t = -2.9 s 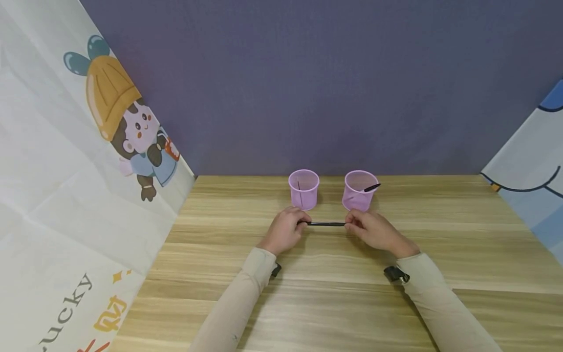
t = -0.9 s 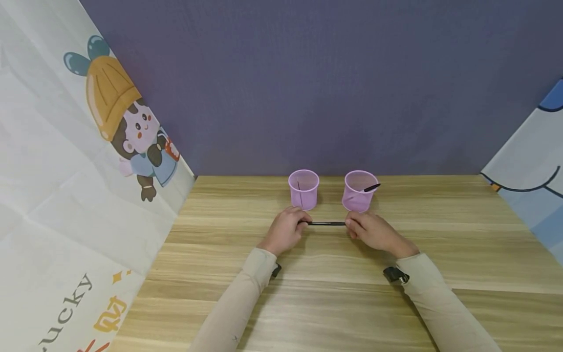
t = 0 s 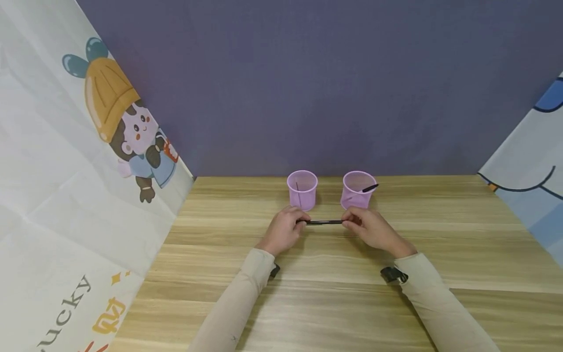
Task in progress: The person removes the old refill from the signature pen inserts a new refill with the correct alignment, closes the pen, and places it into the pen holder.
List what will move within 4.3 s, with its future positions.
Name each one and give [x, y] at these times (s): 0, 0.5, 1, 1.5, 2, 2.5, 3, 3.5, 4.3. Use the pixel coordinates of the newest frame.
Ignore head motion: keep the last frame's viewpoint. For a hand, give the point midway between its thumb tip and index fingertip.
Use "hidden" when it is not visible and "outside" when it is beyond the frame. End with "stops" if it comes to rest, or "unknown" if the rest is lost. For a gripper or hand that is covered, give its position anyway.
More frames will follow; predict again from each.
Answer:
black signature pen: [325, 222] [326, 222] [326, 221] [328, 219] [328, 218] [330, 217] [334, 214] [343, 206] [370, 182]
left hand: [310, 222] [310, 222] [310, 222] [308, 221] [306, 218] [302, 216] [298, 213] [293, 209] [285, 199]
right hand: [346, 225] [347, 224] [349, 223] [352, 221] [353, 220] [356, 218] [360, 214] [369, 206] [396, 184]

